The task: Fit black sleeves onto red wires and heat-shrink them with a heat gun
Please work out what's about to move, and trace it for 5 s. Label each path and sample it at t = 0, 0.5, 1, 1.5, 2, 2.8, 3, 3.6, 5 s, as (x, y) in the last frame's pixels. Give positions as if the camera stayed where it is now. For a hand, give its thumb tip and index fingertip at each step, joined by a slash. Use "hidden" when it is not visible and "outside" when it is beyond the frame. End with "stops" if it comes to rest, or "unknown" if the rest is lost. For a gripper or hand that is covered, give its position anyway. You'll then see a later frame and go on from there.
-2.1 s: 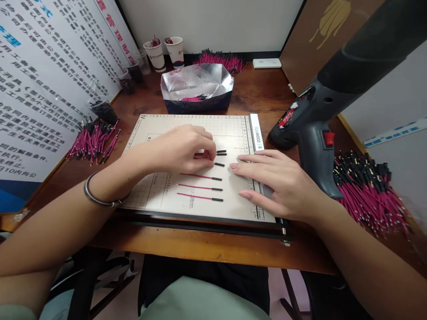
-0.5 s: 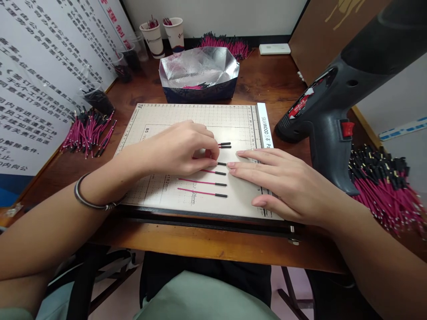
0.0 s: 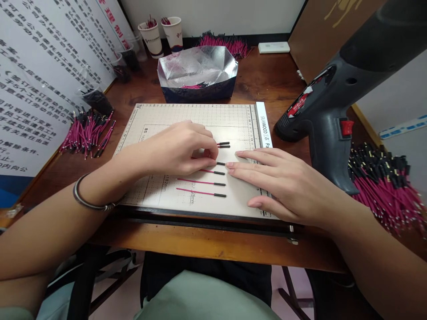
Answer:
red wire with black sleeve: (214, 163) (214, 163) (214, 164) (207, 153) stops
left hand: (214, 161)/(210, 167) (214, 161)/(210, 165) (217, 160)/(211, 164) (216, 143)/(214, 147) (215, 151)/(211, 154) (215, 150)/(214, 154) (215, 149)/(213, 154) (214, 149)/(214, 154) (217, 142)/(216, 145)
right hand: (245, 203)/(229, 174) (244, 201)/(229, 173) (247, 200)/(230, 169) (255, 171)/(238, 151) (249, 187)/(231, 160) (245, 193)/(229, 160) (244, 194)/(229, 160) (243, 194)/(228, 161) (237, 138)/(232, 132)

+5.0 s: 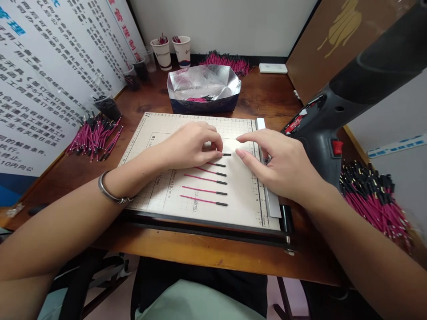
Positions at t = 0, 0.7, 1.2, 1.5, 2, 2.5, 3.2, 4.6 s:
left hand: (220, 153)/(219, 156) (217, 155)/(216, 159) (217, 154)/(216, 157) (217, 154)/(217, 158) (216, 155)/(217, 159) (216, 155)/(216, 160) (216, 155)/(215, 160) (217, 163)/(212, 167)
right hand: (240, 152)/(235, 145) (243, 171)/(234, 164) (241, 173)/(233, 164) (241, 173)/(232, 163) (240, 173)/(233, 164) (237, 176)/(232, 165) (238, 175)/(232, 165) (236, 183)/(234, 172)

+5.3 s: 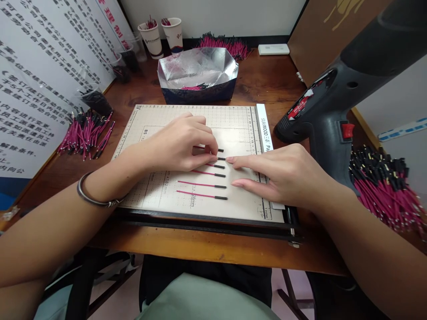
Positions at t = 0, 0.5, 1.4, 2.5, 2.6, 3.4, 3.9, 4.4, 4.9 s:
red wire with black sleeve: (218, 158) (218, 158) (209, 158) stops
red wire with black sleeve: (218, 150) (218, 150) (216, 150) (217, 151) (218, 151) (217, 151) (216, 150) (216, 151) (204, 149)
left hand: (215, 156)/(211, 161) (216, 156)/(211, 161) (215, 149)/(211, 151) (216, 149)/(212, 152) (216, 149)/(212, 152) (216, 147)/(212, 151) (216, 147)/(211, 150) (216, 146)/(212, 147) (221, 132)/(212, 135)
right hand: (234, 181)/(235, 168) (232, 177)/(234, 169) (236, 165)/(236, 161) (232, 173)/(232, 159) (232, 172)/(233, 159) (238, 168)/(239, 164) (237, 170)/(239, 168) (238, 169)/(240, 169) (297, 126)/(305, 135)

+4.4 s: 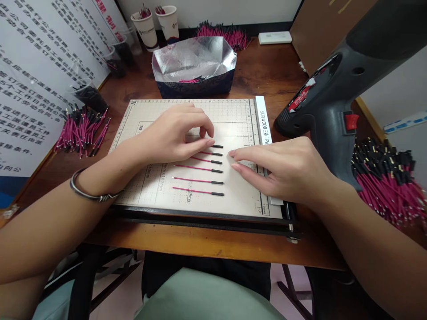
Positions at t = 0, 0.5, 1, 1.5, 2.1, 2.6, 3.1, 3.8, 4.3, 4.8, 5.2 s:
black heat gun: (356, 68) (356, 68) (356, 68) (356, 68) (356, 68) (370, 55) (388, 31) hidden hidden hidden hidden
red wire with black sleeve: (213, 146) (200, 144) stops
red wire with black sleeve: (198, 191) (198, 191) (209, 193) (207, 192) (199, 193) stops
left hand: (212, 140)/(208, 142) (215, 126)/(207, 129) (206, 188)/(203, 194) (206, 181)/(207, 183) (201, 178)/(203, 182) (185, 178)/(189, 185) (175, 169)/(179, 174) (148, 156)/(158, 165) (150, 149)/(136, 186) (152, 155)/(142, 189) (178, 159)/(165, 131)
right hand: (235, 164)/(237, 164) (296, 116)/(305, 126) (227, 230)/(231, 211) (223, 224)/(229, 194) (278, 190)/(302, 144) (316, 147)/(336, 109) outside/(324, 47) unknown

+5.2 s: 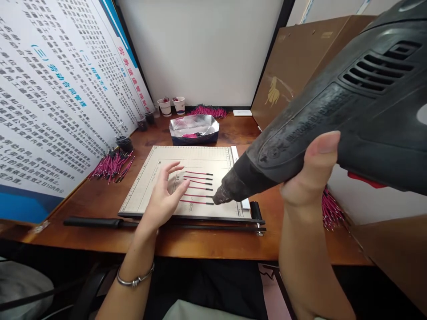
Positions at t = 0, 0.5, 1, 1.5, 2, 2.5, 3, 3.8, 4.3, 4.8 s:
black heat gun: (334, 111) (325, 116) (324, 117) (320, 118) (314, 119) (310, 124) (303, 123) stops
left hand: (187, 179)/(179, 164) (187, 196)/(182, 169) (190, 196)/(185, 170) stops
right hand: (335, 128)/(291, 124) (324, 129)/(287, 123) (341, 137)/(291, 100) (329, 137)/(287, 105) (329, 131)/(285, 104) (323, 131)/(290, 101) (315, 124)/(332, 66) (301, 125)/(308, 75) (331, 134)/(291, 100) (314, 132)/(272, 103)

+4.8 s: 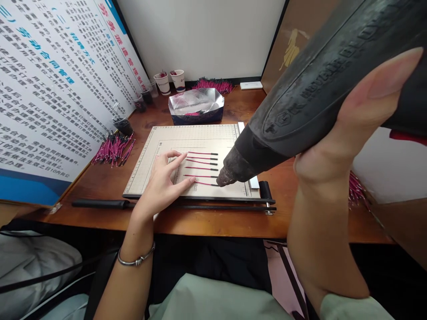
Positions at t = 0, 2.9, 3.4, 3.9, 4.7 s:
black heat gun: (340, 71) (339, 72) (336, 75) (333, 75) (328, 76)
left hand: (195, 176)/(189, 154) (200, 162)/(200, 155) (202, 165)/(198, 151) (203, 168)/(199, 152) (202, 169)/(198, 154)
right hand: (359, 82)/(299, 47) (352, 67)/(346, 9) (367, 72)/(332, 18) unknown

